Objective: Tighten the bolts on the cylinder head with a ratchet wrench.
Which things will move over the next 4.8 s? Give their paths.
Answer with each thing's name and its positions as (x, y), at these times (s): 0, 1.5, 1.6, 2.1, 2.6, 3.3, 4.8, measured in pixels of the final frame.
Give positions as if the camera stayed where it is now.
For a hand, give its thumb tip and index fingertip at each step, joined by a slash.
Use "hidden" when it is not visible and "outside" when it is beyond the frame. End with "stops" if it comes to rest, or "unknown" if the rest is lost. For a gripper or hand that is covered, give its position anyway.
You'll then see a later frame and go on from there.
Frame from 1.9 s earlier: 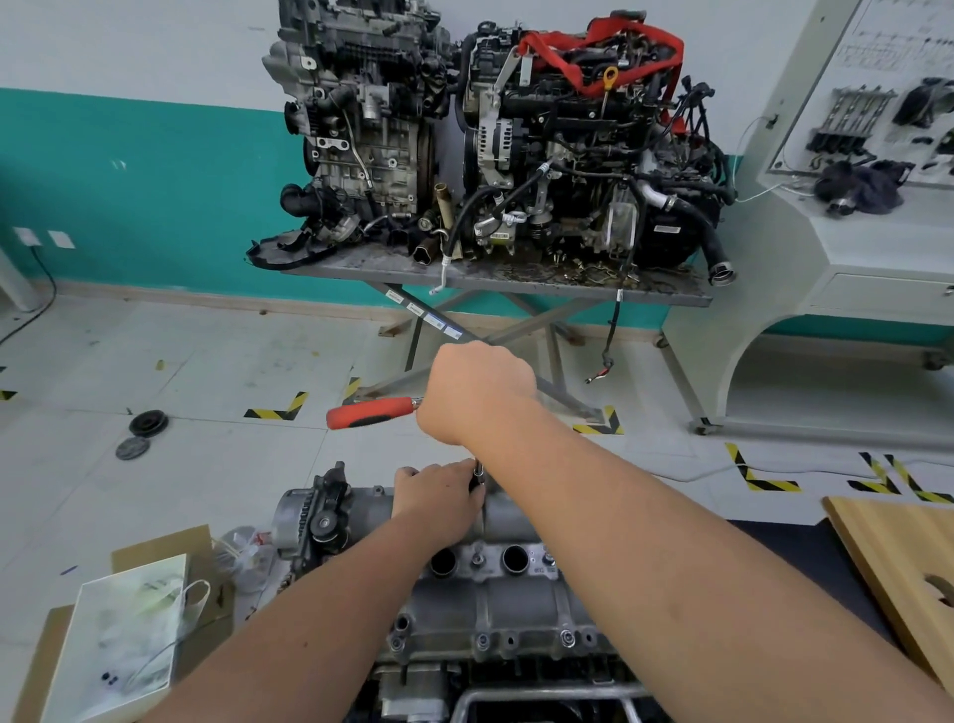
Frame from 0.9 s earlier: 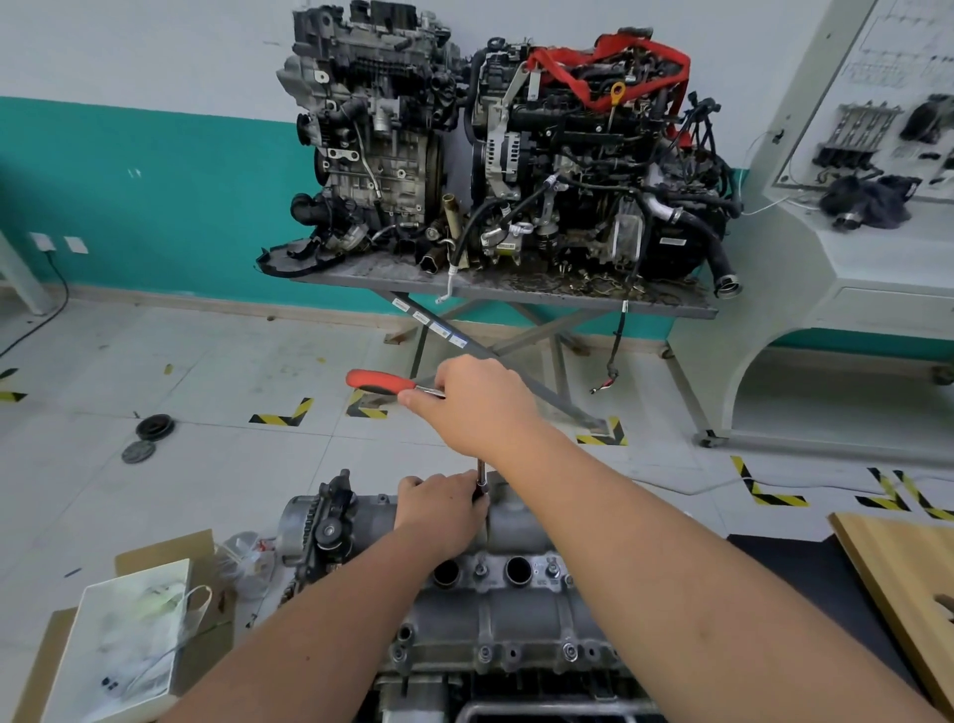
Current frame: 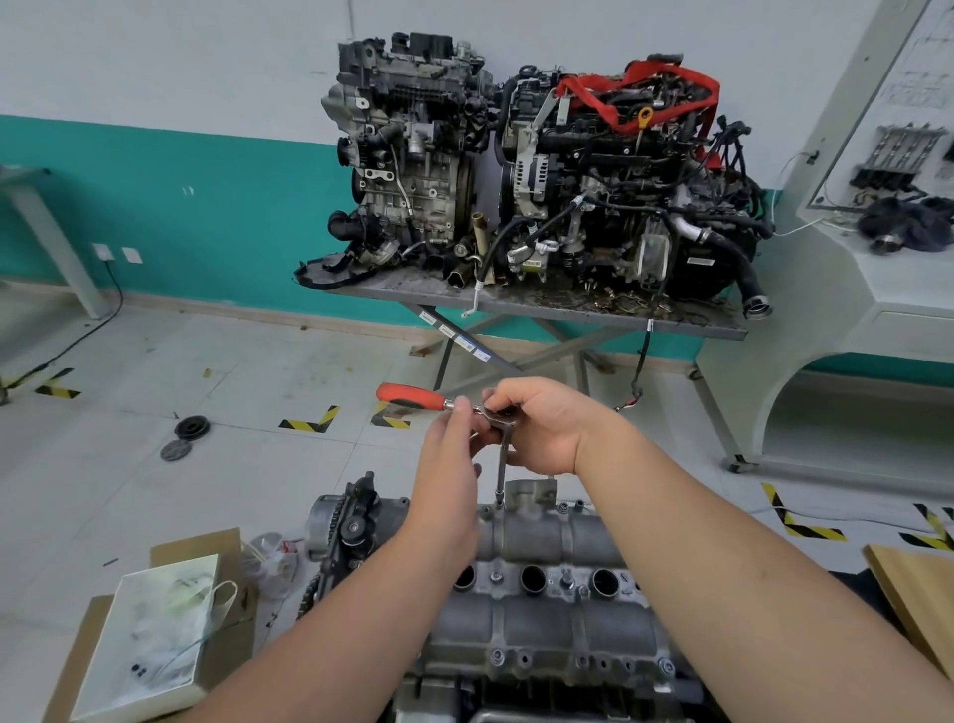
red-handled ratchet wrench with extension: (444, 402) (501, 469) (475, 450) (453, 390) (569, 405) (437, 418) (447, 442)
left hand: (463, 402)/(488, 427) (526, 411)/(538, 393) (508, 400)/(532, 385) (496, 382)/(524, 433) (553, 402)/(531, 411) (482, 391)/(525, 403) (490, 398)/(530, 404)
right hand: (485, 413)/(490, 408) (505, 471)/(498, 476) (498, 478)/(489, 485) (493, 476)/(515, 497) (514, 502)/(525, 513) (512, 528)/(516, 528) (498, 494)/(494, 497)

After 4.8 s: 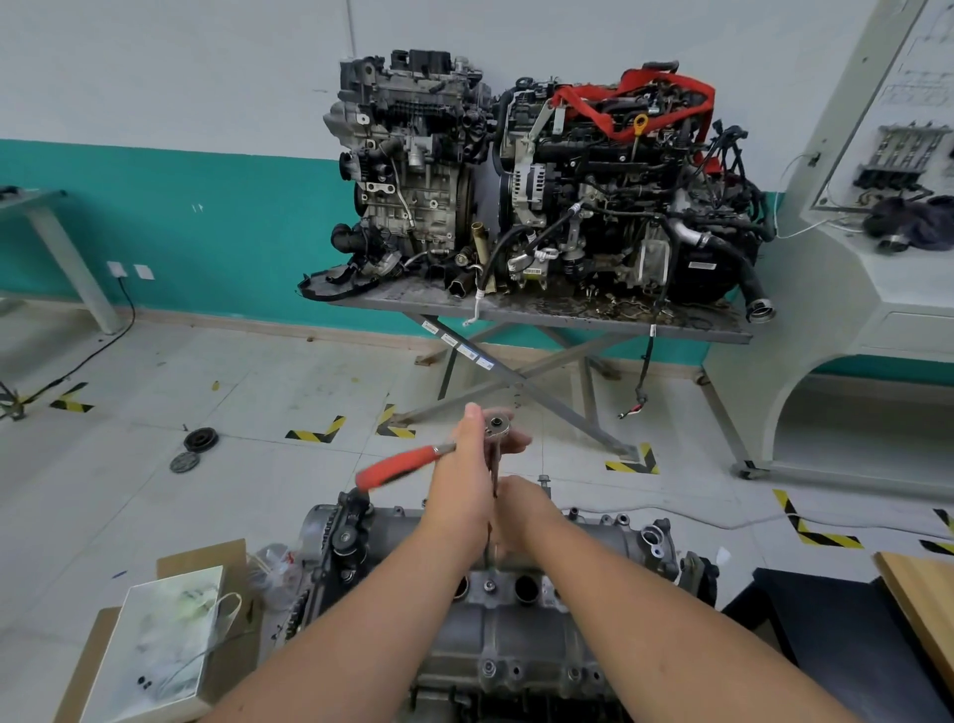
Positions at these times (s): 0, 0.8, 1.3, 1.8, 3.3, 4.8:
red-handled ratchet wrench with extension: (437, 450) (487, 377) (562, 430) (458, 473) (437, 413) (427, 426)
left hand: (475, 406)/(516, 412) (497, 403)/(507, 422) (547, 430)/(517, 432) (488, 421)/(516, 399) (475, 394)/(509, 411) (467, 394)/(512, 417)

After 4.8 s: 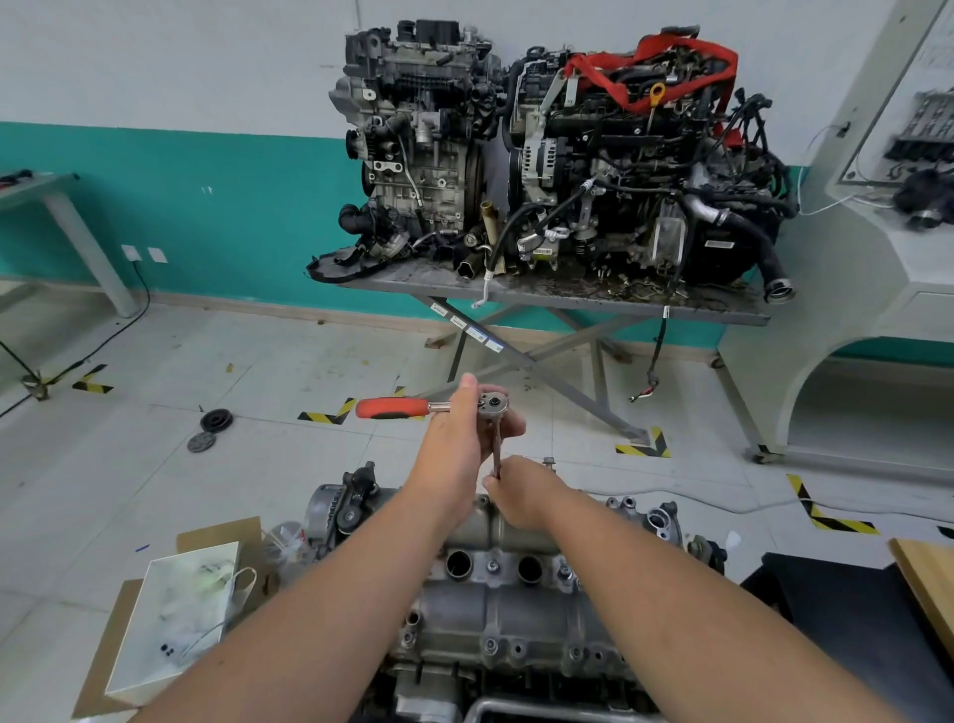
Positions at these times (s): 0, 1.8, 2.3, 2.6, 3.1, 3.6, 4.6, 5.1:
red-handled ratchet wrench with extension: (429, 407) (458, 370) (558, 420) (515, 405) (445, 382) (531, 371) (437, 385) (541, 377)
left hand: (469, 375)/(516, 399) (500, 370)/(508, 401) (530, 412)/(504, 419) unknown

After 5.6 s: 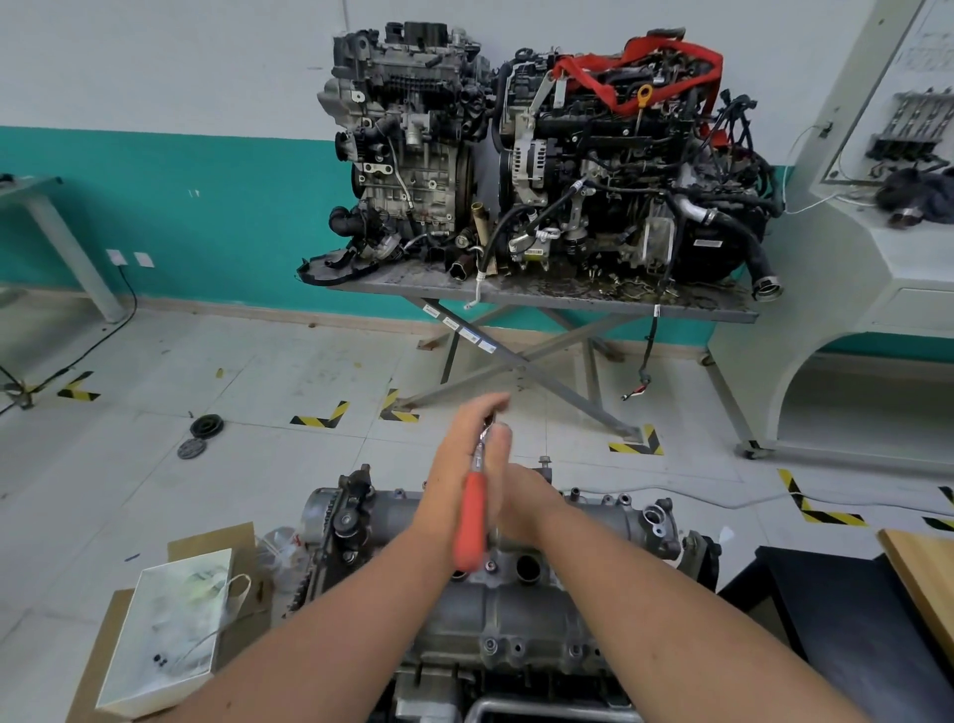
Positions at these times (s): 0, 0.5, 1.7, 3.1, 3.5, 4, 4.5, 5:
red-handled ratchet wrench with extension: (475, 473) (451, 370) (430, 387) (412, 422) (431, 383) (550, 399) (503, 472) (444, 377)
left hand: (500, 411)/(512, 386) (480, 376)/(494, 401) (464, 379)/(494, 398) (446, 389)/(489, 391) (462, 387)/(487, 402) (531, 398)/(511, 421) (530, 435)/(509, 415) (472, 371)/(494, 394)

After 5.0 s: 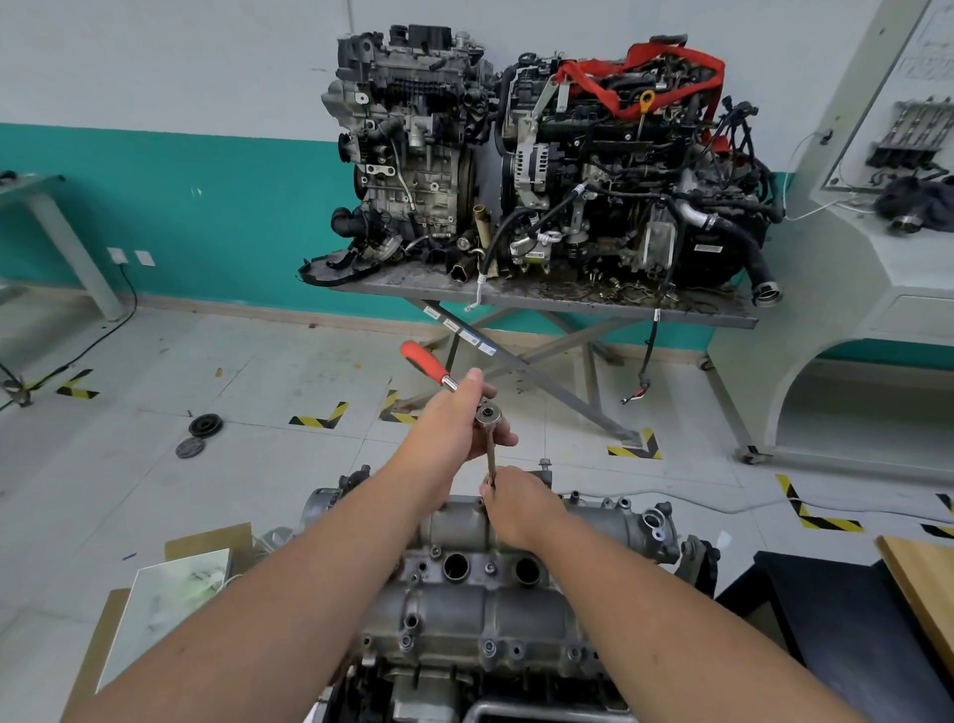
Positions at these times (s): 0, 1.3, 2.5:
red-handled ratchet wrench with extension: (446, 379) (415, 402) (420, 438)
left hand: (473, 373)/(495, 396) (443, 382)/(500, 400) (451, 392)/(510, 396)

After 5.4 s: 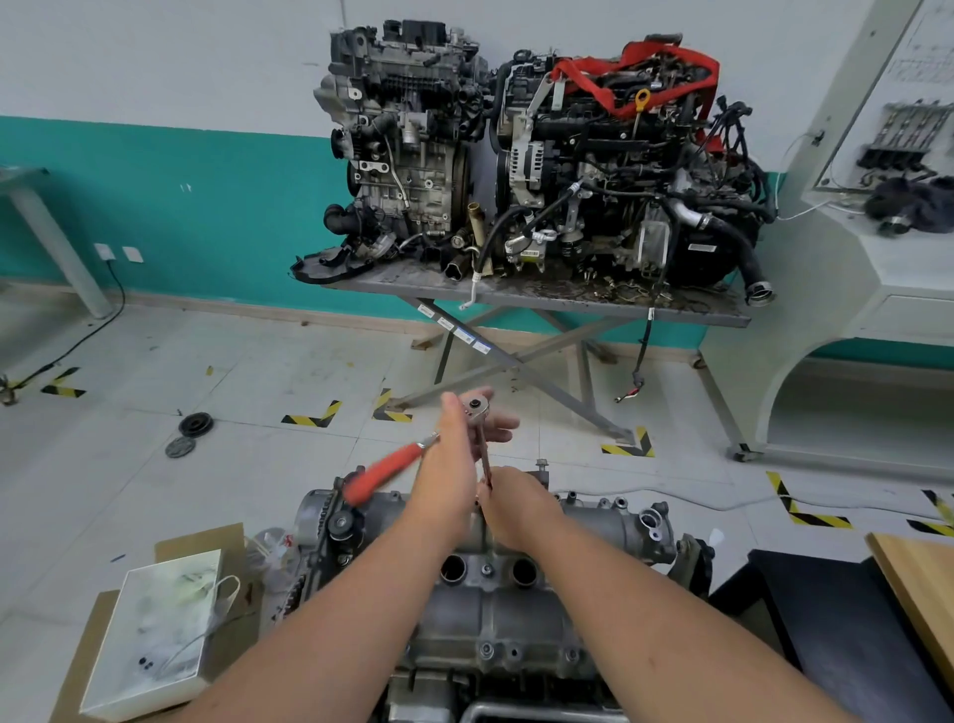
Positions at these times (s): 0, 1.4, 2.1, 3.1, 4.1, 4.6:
red-handled ratchet wrench with extension: (420, 447) (483, 465) (431, 390) (467, 471) (545, 397) (439, 452)
left hand: (454, 389)/(491, 391) (511, 420)/(505, 386) (470, 389)/(495, 403) (499, 417)/(508, 391) (525, 407)/(514, 422) (462, 394)/(477, 377)

